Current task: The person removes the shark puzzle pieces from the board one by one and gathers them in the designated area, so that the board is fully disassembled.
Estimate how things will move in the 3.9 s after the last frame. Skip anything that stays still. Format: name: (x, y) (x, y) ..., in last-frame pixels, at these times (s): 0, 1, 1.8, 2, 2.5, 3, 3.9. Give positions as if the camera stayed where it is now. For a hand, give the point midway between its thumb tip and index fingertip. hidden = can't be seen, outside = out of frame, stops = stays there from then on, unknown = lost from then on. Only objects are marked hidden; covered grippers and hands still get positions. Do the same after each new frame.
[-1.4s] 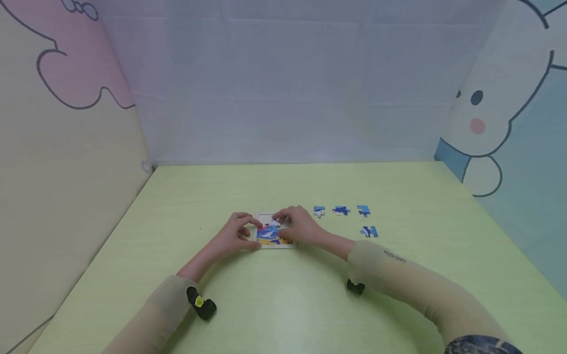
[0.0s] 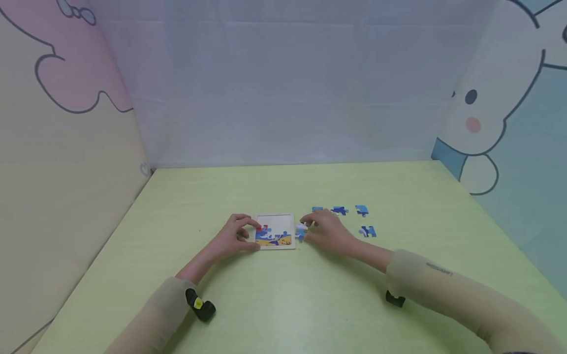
blue and white puzzle piece: (301, 232) (342, 234) stops
right hand: (301, 229) (342, 232) (343, 231) (343, 231) (343, 231) (343, 231) (338, 226)

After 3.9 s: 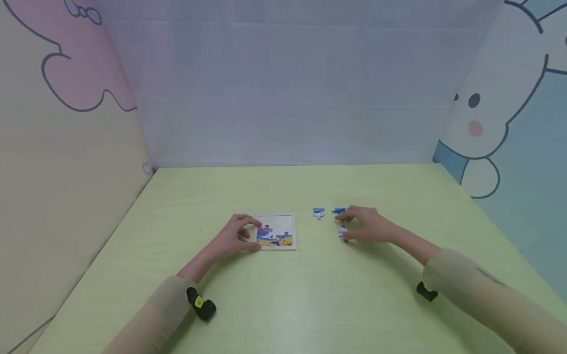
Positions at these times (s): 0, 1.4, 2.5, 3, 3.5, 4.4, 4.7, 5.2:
red and blue puzzle piece: (263, 231) (263, 231) (263, 230) (272, 226) (296, 225) (324, 234) stops
right hand: (339, 228) (265, 231) (264, 230) (271, 227) (296, 226) (324, 236) stops

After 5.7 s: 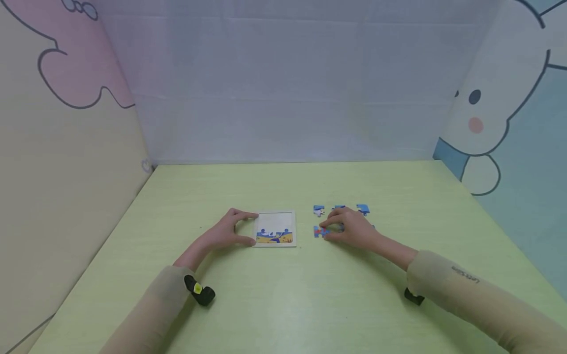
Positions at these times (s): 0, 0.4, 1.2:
right hand: (321, 233) (321, 233) (297, 224)

